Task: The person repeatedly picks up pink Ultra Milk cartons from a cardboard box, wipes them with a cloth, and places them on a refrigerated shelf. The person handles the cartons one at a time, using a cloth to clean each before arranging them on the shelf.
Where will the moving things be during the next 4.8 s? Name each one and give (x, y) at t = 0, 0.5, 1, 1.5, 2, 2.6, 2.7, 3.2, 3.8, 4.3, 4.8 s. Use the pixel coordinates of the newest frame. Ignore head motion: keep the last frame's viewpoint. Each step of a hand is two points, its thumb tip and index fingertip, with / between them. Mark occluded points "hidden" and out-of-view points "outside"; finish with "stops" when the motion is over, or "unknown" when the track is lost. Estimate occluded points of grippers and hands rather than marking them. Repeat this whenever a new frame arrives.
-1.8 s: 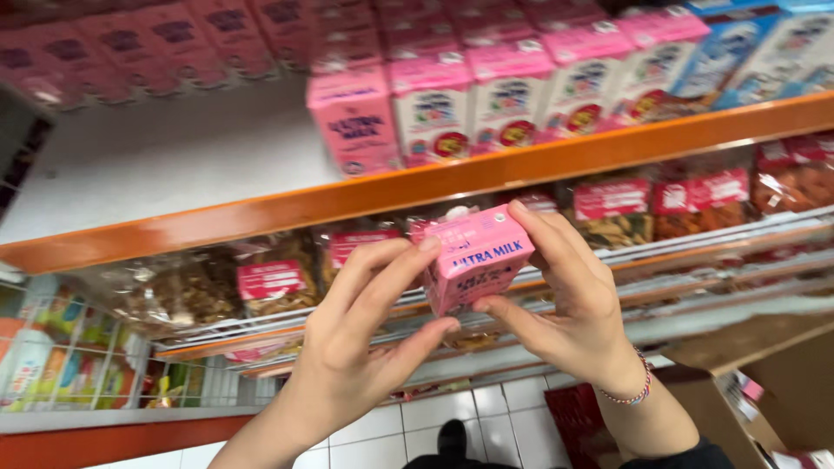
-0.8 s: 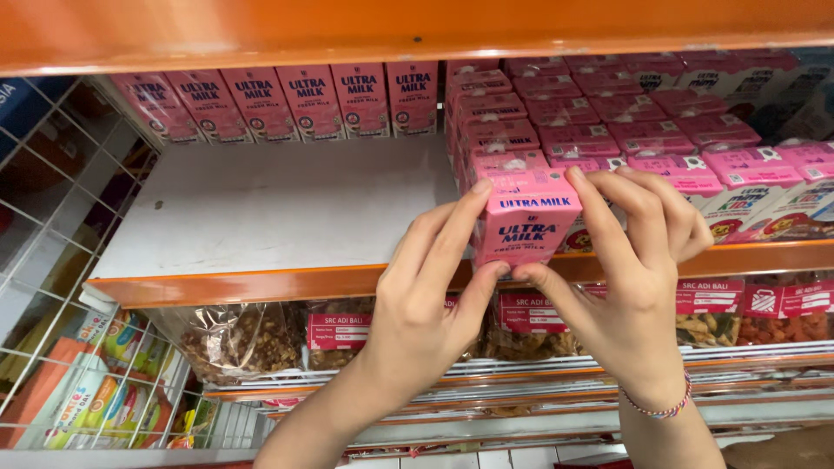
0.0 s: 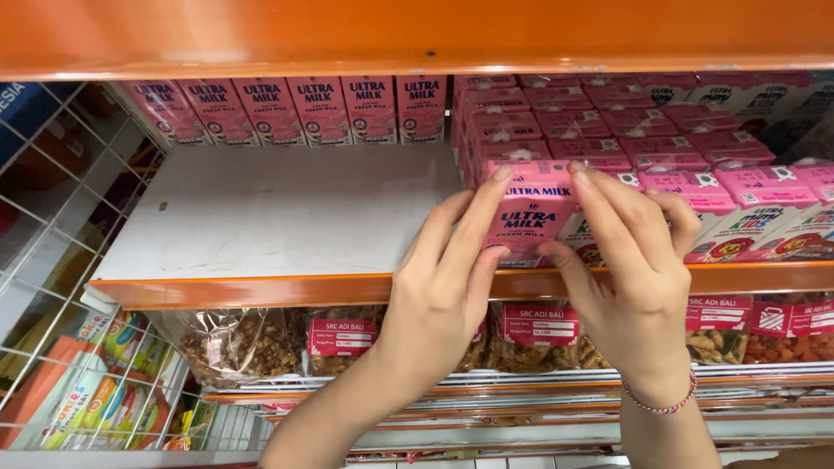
pink Ultra Milk carton: (529, 212) (527, 216) (415, 259) hidden hidden hidden hidden hidden hidden hidden hidden
left hand: (497, 249)/(499, 180) (504, 245)/(498, 177) (589, 425)/(597, 410) outside outside outside outside outside outside outside outside
right hand: (545, 246)/(580, 183) (543, 249)/(564, 188) (609, 411)/(627, 382) outside outside outside outside outside outside outside outside

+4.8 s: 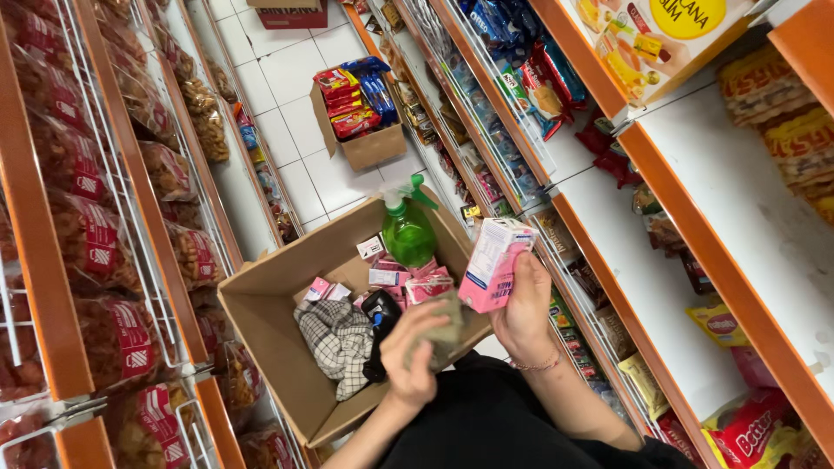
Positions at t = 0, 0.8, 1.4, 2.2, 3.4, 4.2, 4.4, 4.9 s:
pink Ultra Milk carton: (495, 264) (515, 268) (477, 245) (442, 242) (385, 235) (410, 268) (419, 288) (439, 261)
olive green cloth: (438, 328) (470, 273) (435, 286) stops
white checkered cloth: (336, 341) (336, 341) (342, 324) (368, 253) (361, 272) (331, 310) (364, 296) (382, 282)
left hand: (430, 335)/(443, 307) (474, 304)/(473, 268) (378, 294)/(367, 271) (357, 271)/(340, 241) (399, 303)/(340, 274) (371, 330)/(346, 300) (403, 328)/(357, 280) (399, 303)/(391, 277)
right hand: (522, 252)/(495, 244) (512, 283)/(504, 232) (493, 243)/(466, 224) (453, 221)/(441, 191) (391, 247)/(373, 225) (417, 265)/(399, 245) (419, 261)/(400, 261) (457, 281)/(414, 236)

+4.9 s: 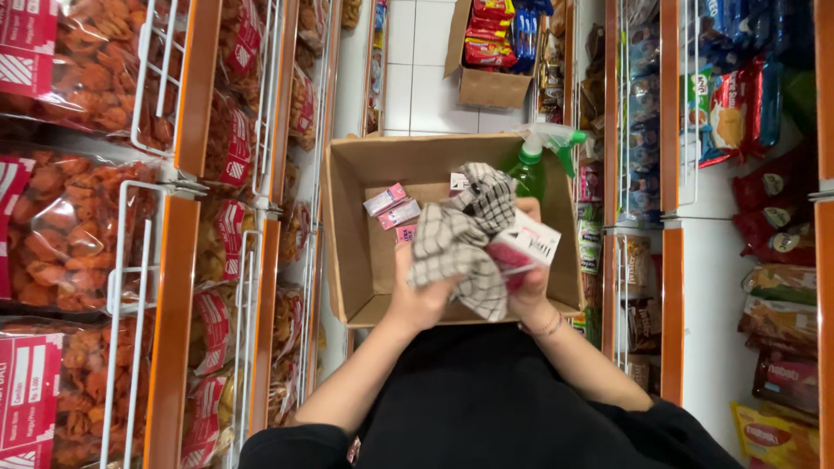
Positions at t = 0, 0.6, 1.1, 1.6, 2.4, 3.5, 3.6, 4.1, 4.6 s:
pink Ultra Milk carton: (523, 248) (552, 180) (558, 184) (590, 181) (605, 183) (442, 289) (410, 328) outside hidden
white checkered cloth: (463, 241) (404, 244) (388, 228) stops
black barcode scanner: (456, 261) (456, 261) (456, 236) (540, 198) (578, 265) hidden hidden hidden hidden
left hand: (462, 267)/(465, 238) (425, 260)/(413, 218) (442, 277)/(432, 257) (488, 286)/(484, 234) (541, 349)/(538, 286) (438, 368)/(393, 307) (410, 419)/(353, 366) outside unknown
right hand: (537, 278)/(505, 210) (581, 191)/(568, 163) (577, 199)/(550, 179) (583, 200)/(571, 170) (621, 171)/(595, 145) (455, 308)/(436, 256) (427, 343)/(400, 292) outside unknown

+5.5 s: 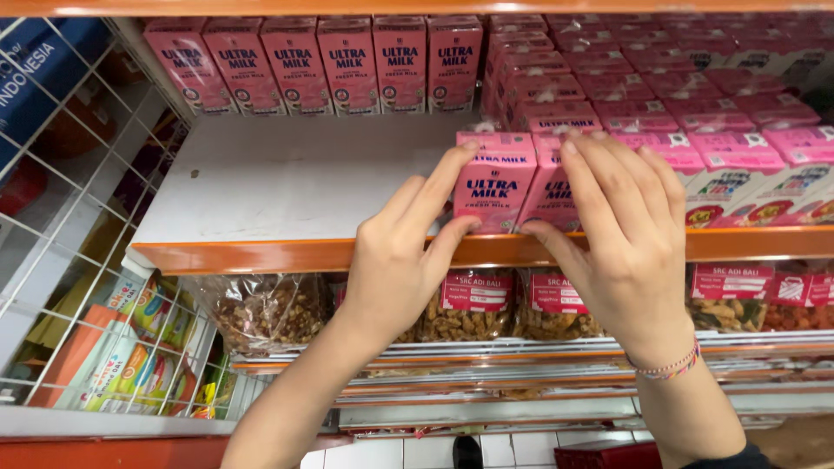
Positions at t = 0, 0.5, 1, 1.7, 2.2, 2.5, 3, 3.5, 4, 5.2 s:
pink Ultra Milk carton: (493, 181) (473, 206) stops
pink Ultra Milk carton: hidden hidden hidden outside outside outside outside outside outside (636, 221)
left hand: (475, 221)/(466, 143) (519, 328)/(529, 305) outside outside outside outside outside outside outside/(762, 407) (575, 268)/(586, 203)
right hand: (531, 224)/(564, 145) (571, 311)/(597, 283) outside outside outside outside outside outside outside/(786, 406) (614, 249)/(664, 214)

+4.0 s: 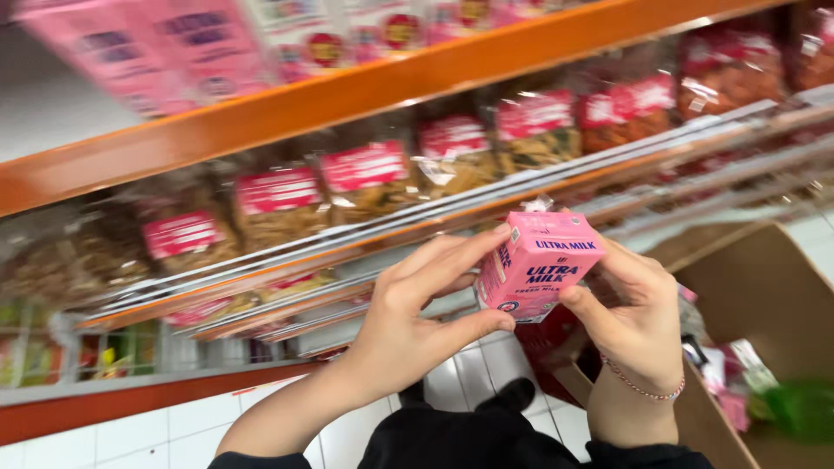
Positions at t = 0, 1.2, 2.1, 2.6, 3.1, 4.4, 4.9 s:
pink Ultra Milk carton: (538, 266) outside outside hidden hidden hidden hidden
pink Ultra Milk carton: hidden hidden hidden hidden hidden (781, 453) outside
olive green cloth: (720, 459) (720, 459) (720, 459) (720, 459) (720, 459) (720, 459) (662, 455)
left hand: (510, 326)/(506, 228) (254, 90)/outside (262, 89)/outside (596, 328)/(617, 293) (693, 401)/(700, 385) (782, 443)/(766, 437) (645, 451)/outside
right hand: (552, 287)/(561, 228) (328, 66)/outside (340, 87)/outside (617, 308)/(640, 282) (775, 439)/(794, 426) outside outside

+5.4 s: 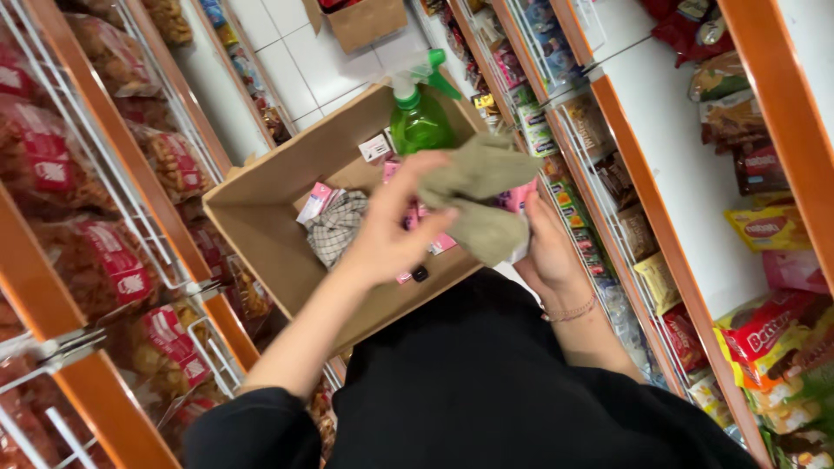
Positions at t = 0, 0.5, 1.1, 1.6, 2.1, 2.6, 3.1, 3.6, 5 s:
pink Ultra Milk carton: (521, 208) (467, 195) (452, 182) (445, 154) (421, 160) (473, 86) (466, 149) (434, 164) (423, 246)
olive green cloth: (480, 195) (450, 232) (401, 215) (422, 259) (372, 185) (452, 209) (427, 225) hidden hidden
white checkered cloth: (336, 227) (336, 227) (336, 227) (336, 227) (336, 227) (336, 227) (353, 225) (368, 200) (352, 269)
left hand: (458, 221)/(445, 154) (477, 248)/(461, 199) (438, 244)/(365, 169) (429, 247)/(402, 218) (410, 190)/(353, 146) (476, 224)/(448, 175) (363, 220)/(349, 199) (362, 206)/(325, 173) (364, 240)/(338, 228)
right hand: (532, 194)/(502, 176) (502, 176)/(447, 152) (470, 168)/(436, 141) (475, 130)/(434, 122) (434, 193)/(400, 152) (505, 67)/(444, 72) (474, 138)/(439, 135) (445, 136)/(420, 108) (410, 237)/(379, 215)

